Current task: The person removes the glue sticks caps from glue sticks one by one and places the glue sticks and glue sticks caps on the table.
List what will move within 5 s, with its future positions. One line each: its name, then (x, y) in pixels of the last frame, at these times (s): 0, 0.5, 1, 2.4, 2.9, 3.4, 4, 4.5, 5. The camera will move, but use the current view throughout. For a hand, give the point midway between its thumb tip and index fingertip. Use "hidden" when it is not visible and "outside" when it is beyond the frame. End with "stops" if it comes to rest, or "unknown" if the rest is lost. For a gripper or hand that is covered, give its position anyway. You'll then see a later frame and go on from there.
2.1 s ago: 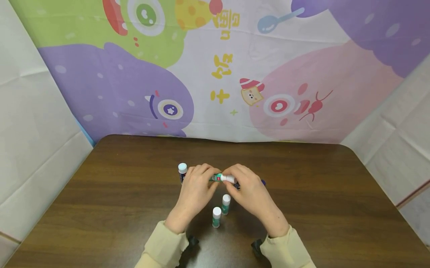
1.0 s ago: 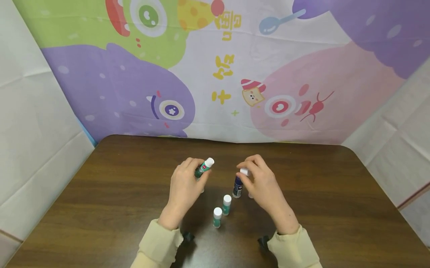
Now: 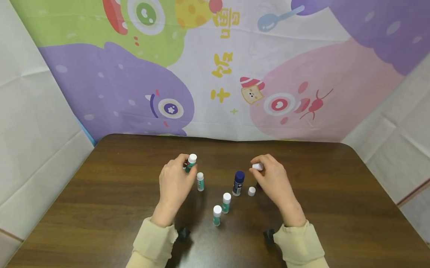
green glue stick: (191, 163) (190, 173) (190, 179) (193, 184) (193, 183) hidden hidden hidden (189, 179)
white glue stick cap: (257, 167) (260, 172) (262, 174) (262, 195) stops
left hand: (192, 162) (189, 172) (187, 179) (188, 182) (191, 183) (192, 181) (198, 177) (212, 184) (214, 188)
right hand: (247, 165) (250, 172) (256, 172) (259, 194) (259, 195) (258, 185) (235, 189) (224, 194) (225, 194)

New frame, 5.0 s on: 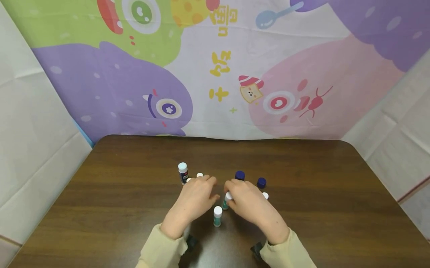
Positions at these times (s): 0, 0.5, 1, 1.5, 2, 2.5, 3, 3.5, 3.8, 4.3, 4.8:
green glue stick: (226, 204) (220, 191) (219, 185) (219, 186) (219, 187) (218, 187) (218, 188) (217, 189) (217, 187) (212, 179) (210, 179)
white glue stick cap: (228, 196) (230, 189) (232, 184) (231, 185) (231, 186) (230, 186) (230, 187) (232, 186) (233, 185) (241, 180) (242, 183)
left hand: (213, 189) (218, 187) (220, 183) (220, 184) (219, 187) (218, 188) (218, 188) (218, 188) (217, 186) (211, 178) (211, 176)
right hand: (225, 194) (227, 188) (228, 184) (227, 185) (225, 187) (224, 187) (225, 187) (225, 187) (225, 185) (231, 177) (234, 180)

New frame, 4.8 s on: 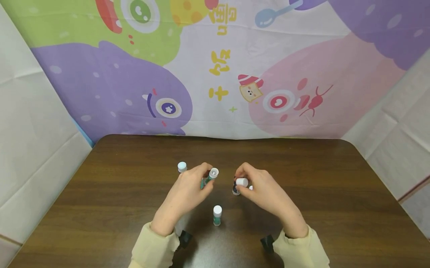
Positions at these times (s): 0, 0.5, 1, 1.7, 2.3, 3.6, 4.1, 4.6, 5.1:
green glue stick: (210, 178) (212, 184) (212, 189) (213, 195) stops
white glue stick cap: (242, 182) (241, 188) (238, 200) (239, 206) (240, 209) (243, 209) hidden hidden hidden
left hand: (211, 175) (210, 182) (210, 187) (209, 190) (206, 190) (210, 182) stops
right hand: (234, 180) (234, 189) (234, 197) (233, 203) (237, 204) (241, 204) (234, 202) (219, 213) (217, 210)

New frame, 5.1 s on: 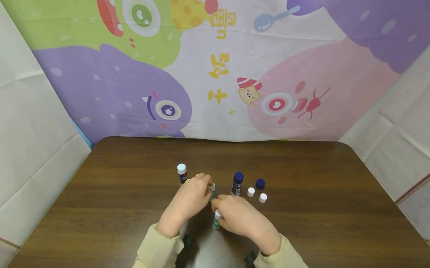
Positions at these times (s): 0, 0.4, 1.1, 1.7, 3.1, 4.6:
green glue stick: (216, 222) (221, 204) (217, 182) stops
white glue stick cap: (218, 214) (228, 197) (229, 181) (231, 179) stops
left hand: (208, 185) (208, 183) (218, 179) stops
right hand: (216, 211) (224, 196) (222, 180) stops

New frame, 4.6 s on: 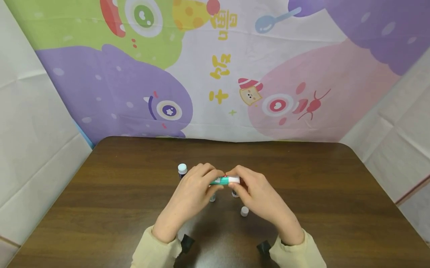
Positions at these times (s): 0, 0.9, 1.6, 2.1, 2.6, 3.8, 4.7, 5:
green glue stick: (220, 181) (194, 165) (195, 171) (199, 176) (202, 183) (203, 192) (202, 203) (202, 203)
white glue stick cap: (234, 180) (255, 170) (246, 178) (237, 189) (230, 203) (230, 212) (229, 220) (229, 221)
left hand: (221, 181) (193, 163) (195, 170) (197, 173) (199, 183) (200, 189) (199, 195) (199, 195)
right hand: (224, 182) (245, 168) (238, 178) (231, 189) (223, 202) (226, 211) (227, 217) (228, 218)

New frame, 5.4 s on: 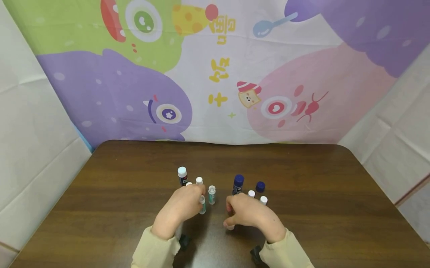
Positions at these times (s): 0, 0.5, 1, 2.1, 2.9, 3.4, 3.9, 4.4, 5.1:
navy blue glue stick: (237, 190) (237, 190) (235, 194) (231, 192) (221, 178) (220, 177) (219, 177) (219, 177) (215, 174)
left hand: (199, 198) (203, 190) (208, 183) (215, 187) (220, 175) (216, 173) (215, 172) (214, 172) (207, 169)
right hand: (225, 214) (229, 177) (230, 179) (231, 184) (227, 176) (223, 176) (221, 174) (222, 174) (227, 171)

